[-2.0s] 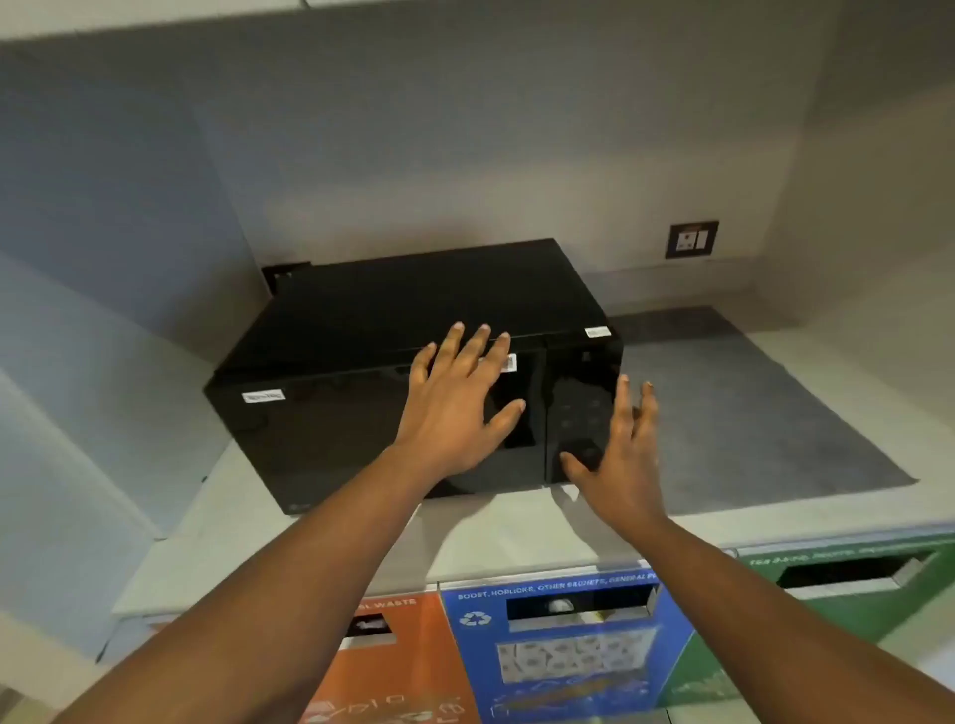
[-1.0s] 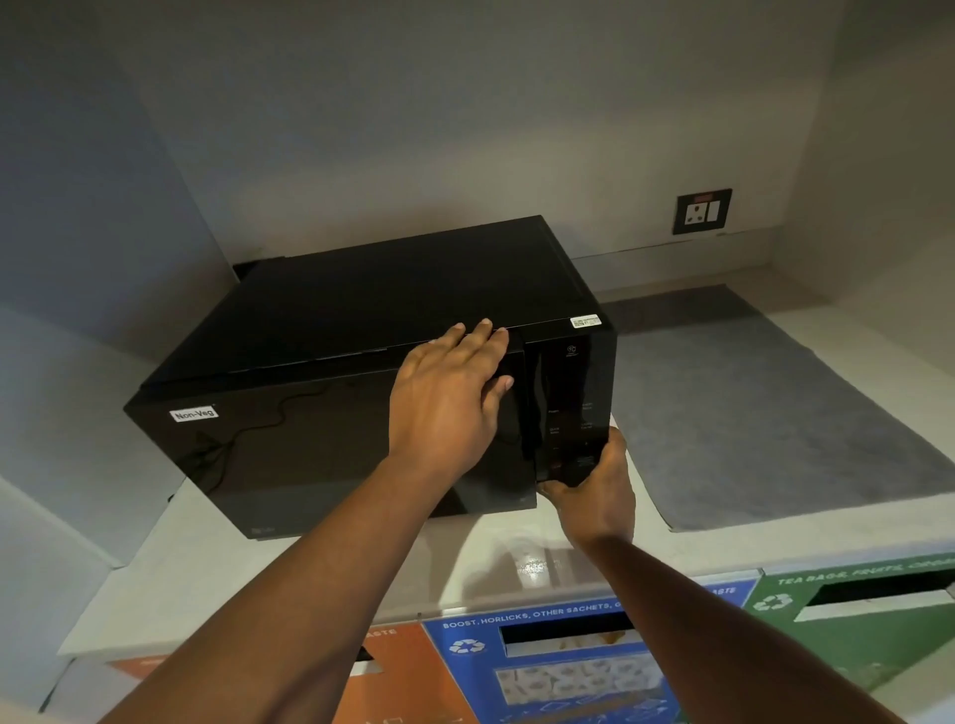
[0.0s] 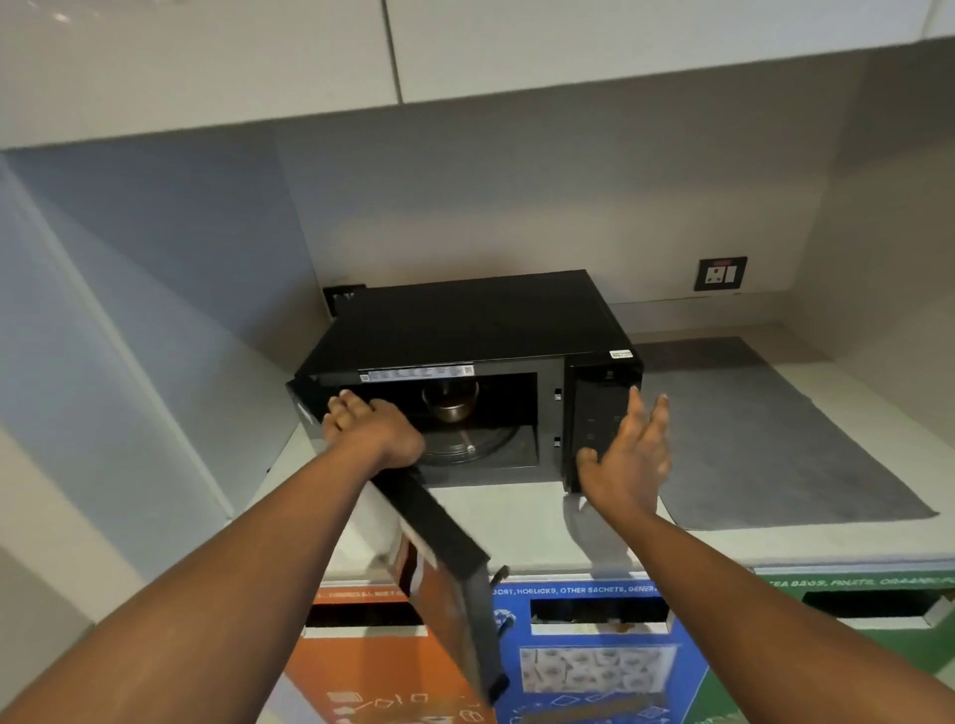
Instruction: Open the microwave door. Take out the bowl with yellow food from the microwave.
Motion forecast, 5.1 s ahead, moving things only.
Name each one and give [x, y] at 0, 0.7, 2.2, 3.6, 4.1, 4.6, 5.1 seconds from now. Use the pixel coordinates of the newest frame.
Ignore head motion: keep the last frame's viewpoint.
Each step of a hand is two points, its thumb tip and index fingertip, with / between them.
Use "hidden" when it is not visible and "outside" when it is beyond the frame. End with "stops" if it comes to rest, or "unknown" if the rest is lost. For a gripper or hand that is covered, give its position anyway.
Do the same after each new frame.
black microwave door: [410, 545] [264, 575] [258, 484] stops
glass bowl of yellow food: [451, 399] [451, 399] [451, 399] [450, 403] [454, 420] [498, 458] [624, 469]
left hand: [402, 442]/[369, 399] [331, 455]/[283, 404] [378, 437]/[363, 402] [424, 383]/[438, 383] [431, 404]/[439, 397] [463, 439]/[469, 426] [604, 442]/[605, 431]
right hand: [585, 452]/[634, 391] [547, 449]/[587, 389] [503, 451]/[503, 409] [469, 381]/[458, 387] [475, 405]/[467, 404] [525, 438]/[525, 423] [673, 447]/[670, 434]

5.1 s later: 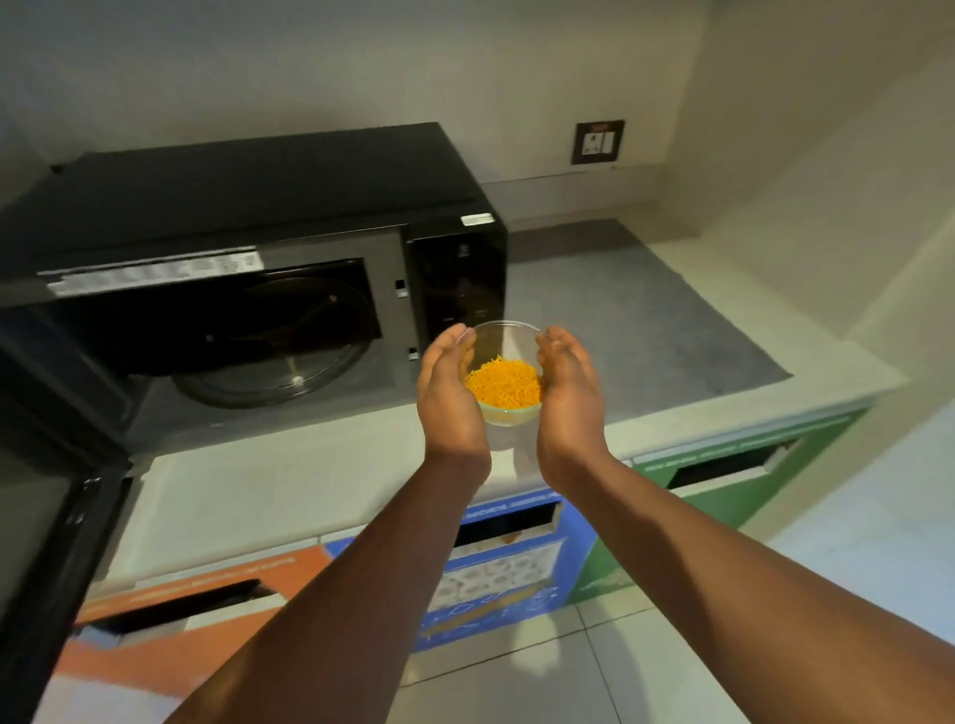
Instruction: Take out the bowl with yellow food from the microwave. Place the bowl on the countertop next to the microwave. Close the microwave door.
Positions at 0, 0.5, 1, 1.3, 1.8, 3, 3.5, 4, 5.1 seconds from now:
black microwave door: [45, 537] hidden hidden hidden hidden outside outside [183, 487] [191, 346]
glass bowl of yellow food: [504, 376] [669, 329] [658, 324] stops
left hand: [477, 345]/[478, 330] [644, 302]/[642, 293] [634, 299]/[627, 294] [628, 304]/[620, 299] [627, 244]/[613, 206] [3, 331]/outside outside [134, 269]/[108, 223] [333, 257]/[336, 214]
right hand: [561, 341]/[557, 325] [708, 306]/[702, 298] [692, 303]/[680, 299] [686, 309]/[681, 300] [654, 271]/[660, 250] [462, 220]/[474, 209] [460, 218]/[476, 206] [460, 218]/[476, 207] [404, 252]/[466, 201]

